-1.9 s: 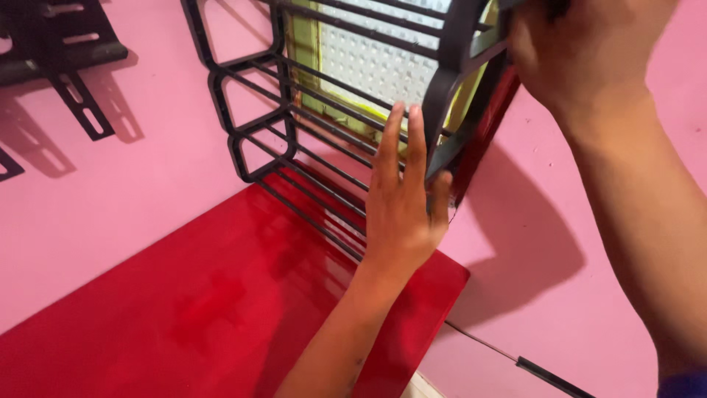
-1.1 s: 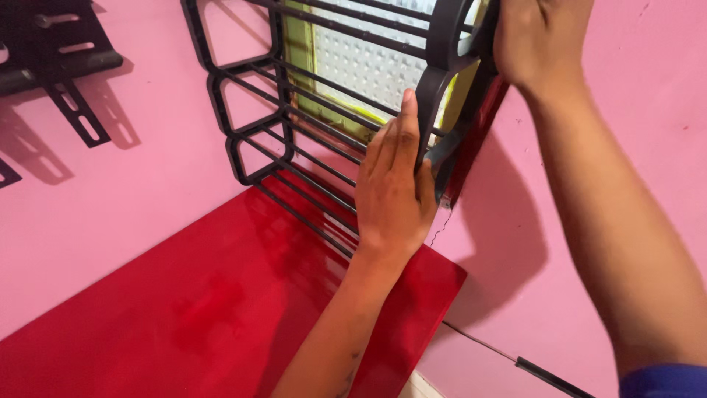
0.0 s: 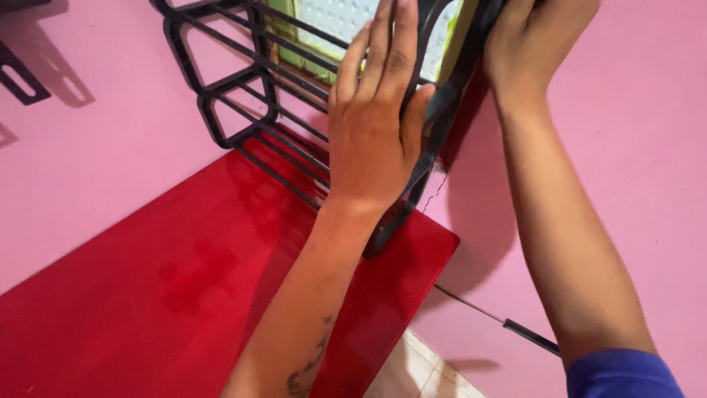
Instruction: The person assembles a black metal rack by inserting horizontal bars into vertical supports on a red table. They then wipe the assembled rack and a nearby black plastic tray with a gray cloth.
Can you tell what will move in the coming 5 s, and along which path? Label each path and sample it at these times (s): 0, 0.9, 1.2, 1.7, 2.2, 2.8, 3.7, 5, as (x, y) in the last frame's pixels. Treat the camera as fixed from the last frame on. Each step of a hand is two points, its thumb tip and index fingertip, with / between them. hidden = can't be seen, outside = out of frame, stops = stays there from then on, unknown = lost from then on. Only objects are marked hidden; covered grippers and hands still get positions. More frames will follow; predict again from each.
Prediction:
gray cloth: hidden (404, 183) (380, 243) (395, 228) (395, 237) (298, 343) outside (87, 382)
left hand: (419, 83)/(401, 13) (364, 220)/(352, 192) (356, 239)/(347, 205) (351, 255)/(347, 235) (367, 271)/(353, 243) outside/(196, 365) outside outside
right hand: (523, 4)/(526, 1) (417, 208)/(405, 173) (390, 241)/(376, 219) (394, 242)/(377, 223) (398, 246)/(384, 225) (293, 350)/(277, 340) outside outside/(52, 370)

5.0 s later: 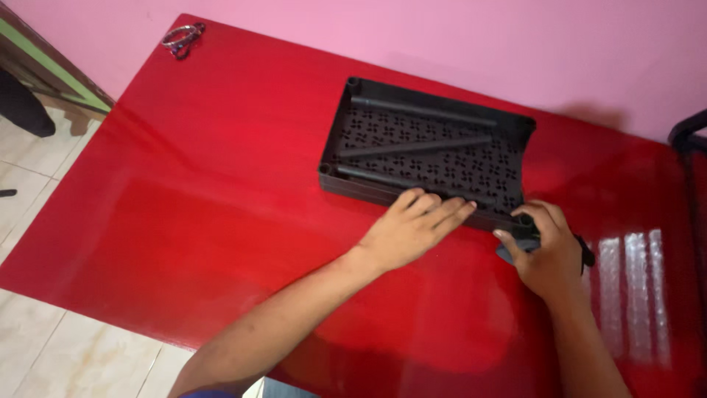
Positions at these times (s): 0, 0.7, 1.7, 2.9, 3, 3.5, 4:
gray cloth: (528, 248) (541, 249) (558, 256) (601, 384) (600, 388) (636, 334) (627, 273)
black perforated tray with a curved end: (429, 151) (429, 150) (452, 153) (437, 274) (440, 275) (448, 250) (461, 266)
black perforated rectangular tray: (420, 179) (451, 163) (495, 198) stops
dark gray rod: (398, 185) (398, 185) (398, 185) (398, 185) (398, 185) (448, 289) (468, 245)
left hand: (438, 222)/(470, 199) (424, 222)/(438, 203) (466, 228)/(461, 197) (423, 361)/(444, 351) (425, 360)/(444, 351) (472, 325)/(468, 297) (520, 269)/(503, 258)
right hand: (494, 228)/(516, 210) (509, 231)/(525, 214) (530, 236)/(549, 219) (548, 375)/(567, 349) (546, 379)/(565, 353) (592, 334)/(613, 288) (624, 275)/(638, 258)

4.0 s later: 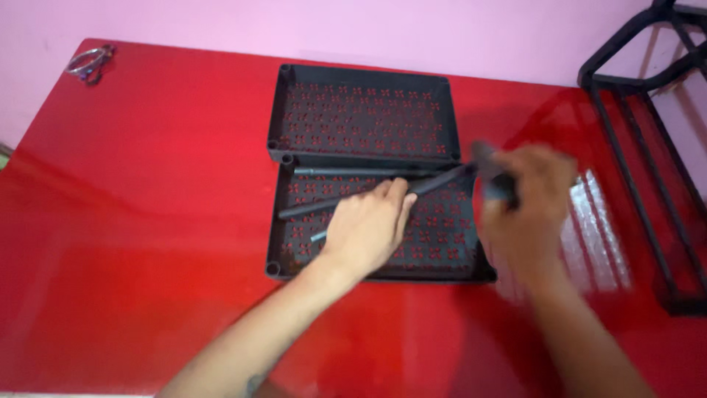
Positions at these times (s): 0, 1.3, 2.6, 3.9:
dark gray rod: (392, 201) (403, 216) (410, 217) (412, 218)
left hand: (413, 199)/(401, 195) (434, 206)/(424, 189) (437, 214)/(432, 190) (436, 216)/(427, 188)
right hand: (499, 184)/(499, 162) (469, 205)/(463, 180) (470, 211)/(466, 196) (471, 205)/(472, 184)

